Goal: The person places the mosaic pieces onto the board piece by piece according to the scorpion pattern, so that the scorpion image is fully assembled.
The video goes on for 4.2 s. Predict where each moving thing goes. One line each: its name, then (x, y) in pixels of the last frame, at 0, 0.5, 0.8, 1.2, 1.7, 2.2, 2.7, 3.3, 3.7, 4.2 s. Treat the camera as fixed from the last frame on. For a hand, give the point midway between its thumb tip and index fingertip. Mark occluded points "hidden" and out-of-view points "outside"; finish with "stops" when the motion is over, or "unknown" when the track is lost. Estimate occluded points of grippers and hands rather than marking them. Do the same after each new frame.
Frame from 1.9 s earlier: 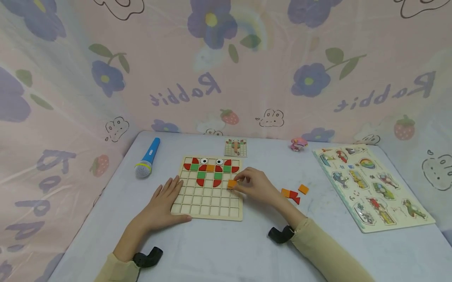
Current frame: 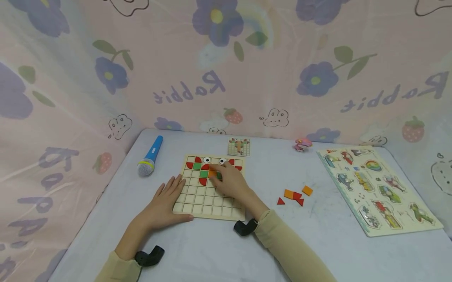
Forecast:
orange square tile: (307, 190) (307, 190) (307, 190) (308, 190) (309, 189) (309, 187) (298, 183) (230, 178) (214, 178) (211, 182)
right hand: (211, 173) (217, 167) (245, 164) (301, 183) (309, 191) (311, 188) (298, 185) (230, 180) (214, 181) (211, 183)

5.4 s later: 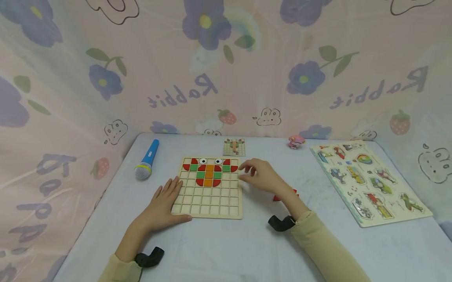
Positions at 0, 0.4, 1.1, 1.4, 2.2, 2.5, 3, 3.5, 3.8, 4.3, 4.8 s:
orange square tile: (284, 190) (284, 190) (284, 187) (283, 187) (262, 177) (238, 177) (211, 182) (208, 190) stops
right hand: (242, 175) (284, 183) (287, 189) (286, 189) (265, 179) (239, 179) (213, 185) (209, 192) stops

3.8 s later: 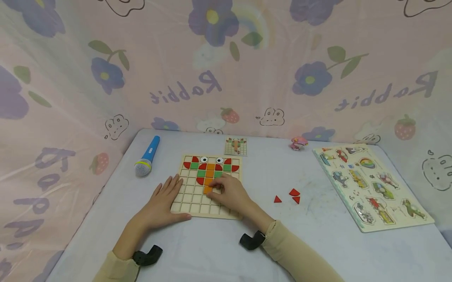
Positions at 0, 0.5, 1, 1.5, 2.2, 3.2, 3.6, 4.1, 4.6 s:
red quarter-circle tile: (294, 192) (294, 192) (294, 192) (294, 192) hidden (298, 192) (298, 191) (297, 191) (270, 185)
right hand: (209, 192) (208, 192) (209, 192) (219, 184) (286, 189) (299, 195) (298, 193) (298, 194) (271, 187)

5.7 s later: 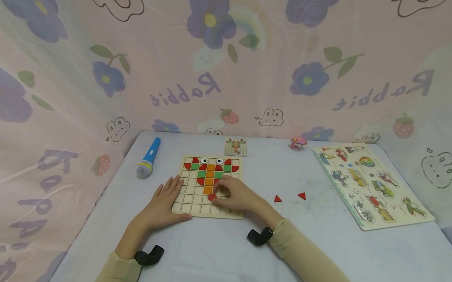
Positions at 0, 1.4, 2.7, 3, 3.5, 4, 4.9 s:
red triangle tile: (302, 196) (302, 196) (302, 195) (302, 195) (302, 194) (300, 191) (226, 186)
right hand: (214, 200) (210, 202) (305, 196) (306, 197) (305, 196) (303, 193) (229, 189)

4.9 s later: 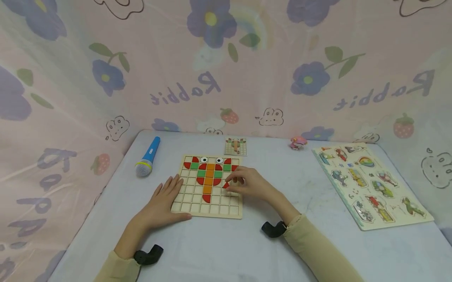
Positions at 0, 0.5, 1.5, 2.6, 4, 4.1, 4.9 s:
red triangle tile: (226, 186) (223, 192) (214, 201) stops
red triangle tile: (277, 199) (277, 199) (277, 199) (277, 199) (278, 198) (278, 198) (229, 193)
right hand: (228, 189) (224, 195) (217, 201) (282, 195) (281, 199) (281, 199) (232, 195)

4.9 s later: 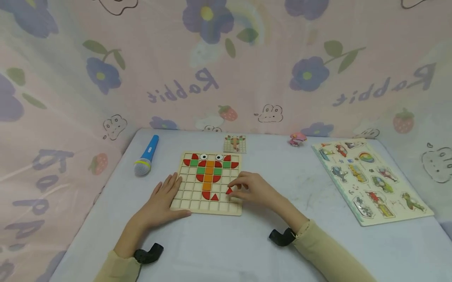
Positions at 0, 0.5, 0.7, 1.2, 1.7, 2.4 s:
red triangle tile: (229, 191) (220, 199) (219, 204) (214, 207) stops
right hand: (231, 193) (220, 202) (220, 206) (215, 209) stops

